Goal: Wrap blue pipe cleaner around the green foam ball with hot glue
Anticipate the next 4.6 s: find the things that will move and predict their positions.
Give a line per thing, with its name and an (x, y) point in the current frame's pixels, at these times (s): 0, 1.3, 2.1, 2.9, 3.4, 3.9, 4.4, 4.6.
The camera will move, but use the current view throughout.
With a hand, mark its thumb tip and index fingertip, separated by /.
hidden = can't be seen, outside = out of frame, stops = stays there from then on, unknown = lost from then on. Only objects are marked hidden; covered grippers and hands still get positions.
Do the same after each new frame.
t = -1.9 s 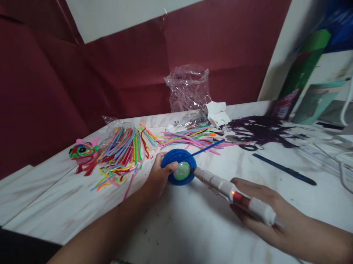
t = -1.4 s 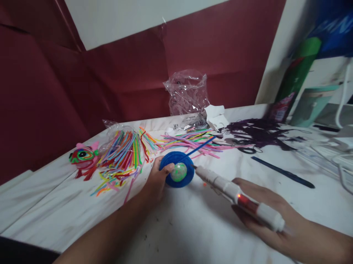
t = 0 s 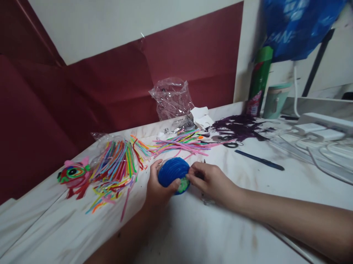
left hand: (179, 178)/(162, 161) (183, 181)/(164, 164) (180, 178)/(164, 164) (177, 172)/(165, 163) (180, 175)/(164, 164) (173, 169)/(165, 165) (179, 176)/(165, 165) (181, 178)/(166, 164)

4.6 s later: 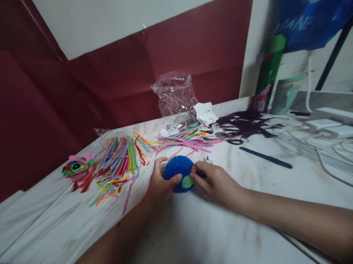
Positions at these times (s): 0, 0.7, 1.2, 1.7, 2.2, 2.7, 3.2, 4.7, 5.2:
green foam ball wrapped in blue pipe cleaner: (179, 174) (177, 171) (178, 171) (177, 172) (177, 171) (179, 171) (179, 173) (173, 170) (175, 171)
left hand: (182, 174)/(167, 160) (178, 170)/(164, 160) (182, 173)/(164, 158) (181, 173)/(166, 160) (181, 172)/(163, 157) (172, 164)/(167, 158) (183, 175)/(167, 160) (171, 166)/(163, 160) (176, 171)/(163, 160)
right hand: (194, 174)/(196, 179) (193, 173)/(196, 178) (192, 173)/(197, 179) (192, 175)/(194, 179) (191, 171)/(197, 179) (193, 172)/(198, 178) (193, 175)/(197, 180) (197, 171)/(194, 176) (192, 178)/(188, 162)

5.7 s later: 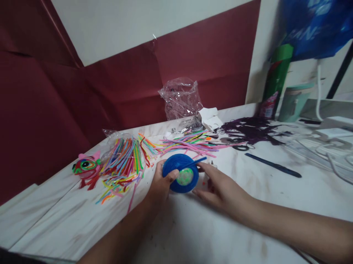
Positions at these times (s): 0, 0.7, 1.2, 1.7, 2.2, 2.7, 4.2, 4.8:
left hand: (178, 168)/(170, 161) (178, 169)/(172, 160) (179, 167)/(173, 159) (169, 159)/(171, 162) (176, 168)/(168, 160) (182, 175)/(170, 157) (193, 185)/(177, 162) (174, 166)/(171, 158)
right hand: (197, 188)/(194, 166) (198, 183)/(192, 164) (198, 182)/(192, 161) (196, 179)/(195, 169) (194, 178)/(194, 164) (193, 181)/(196, 173) (199, 177)/(199, 181) (221, 171)/(224, 179)

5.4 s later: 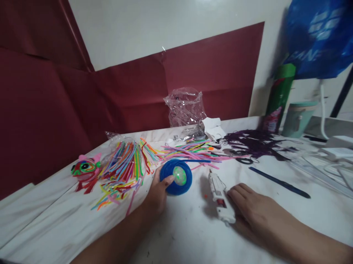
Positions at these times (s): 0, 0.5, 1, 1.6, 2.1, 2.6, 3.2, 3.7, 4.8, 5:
green foam ball wrapped in blue pipe cleaner: (176, 177) (184, 181) (185, 183) (185, 182) (185, 183) (185, 182) (185, 182) (185, 182) (181, 180) (181, 180)
white hot glue gun: (220, 198) (231, 199) (232, 196) (232, 196) (233, 195) (231, 196) (231, 196) stops
left hand: (173, 175)/(168, 163) (183, 184)/(176, 167) (184, 185)/(177, 167) (185, 186)/(177, 167) (185, 186)/(177, 167) (185, 185)/(178, 166) (185, 185)/(177, 166) (185, 185)/(179, 166) (178, 180)/(175, 165) (178, 180)/(176, 166)
right hand: (239, 212)/(229, 208) (235, 219)/(231, 218) (232, 212)/(237, 220) (229, 212)/(224, 216) (232, 207)/(228, 214) (230, 211)/(234, 222) (229, 209)/(228, 216) (229, 210)/(228, 216) (234, 209)/(235, 221) (234, 210)/(236, 221)

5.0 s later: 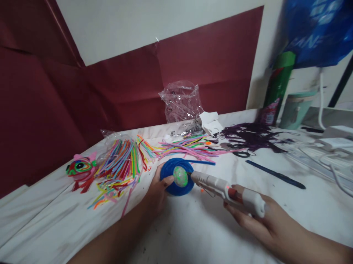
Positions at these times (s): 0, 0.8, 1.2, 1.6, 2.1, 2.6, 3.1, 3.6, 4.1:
white hot glue gun: (228, 192) (228, 194) (227, 195) (231, 191) (230, 194) (231, 193) (231, 194) (235, 187) (216, 197)
left hand: (174, 177)/(172, 162) (181, 182)/(174, 164) (182, 183)/(176, 164) (177, 180)/(173, 163) (174, 176)/(170, 161) (175, 177)/(171, 162) (172, 175)/(169, 160) (169, 170)/(165, 157) (172, 176)/(163, 158)
right hand: (230, 205)/(232, 216) (227, 209)/(231, 218) (227, 210)/(227, 218) (229, 206)/(228, 212) (232, 208)/(232, 217) (229, 207)/(225, 210) (229, 209)/(227, 213) (233, 201)/(234, 206) (234, 205)/(227, 204)

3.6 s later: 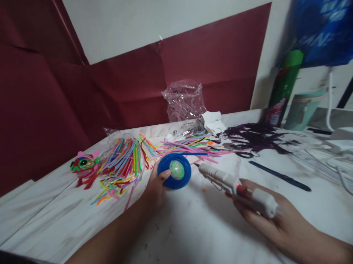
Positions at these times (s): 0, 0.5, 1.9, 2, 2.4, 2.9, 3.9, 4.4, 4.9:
green foam ball wrapped in blue pipe cleaner: (174, 171) (175, 173) (183, 178) (183, 178) (185, 179) (185, 180) (182, 179) (183, 178) (184, 181)
white hot glue gun: (237, 188) (218, 197) (214, 205) stops
left hand: (170, 169)/(167, 156) (173, 175)/(165, 157) (189, 188)/(173, 162) (189, 188)/(173, 162) (190, 188)/(173, 163) (188, 185)/(173, 163) (185, 183)/(170, 163) (188, 184)/(171, 162) (186, 184)/(172, 165)
right hand: (235, 201)/(236, 206) (235, 206)/(228, 204) (193, 180)/(205, 192) (192, 178)/(204, 192) (191, 179)/(203, 196) (190, 181)/(202, 199) (193, 180)/(202, 199) (192, 181)/(201, 201) (192, 186)/(204, 203)

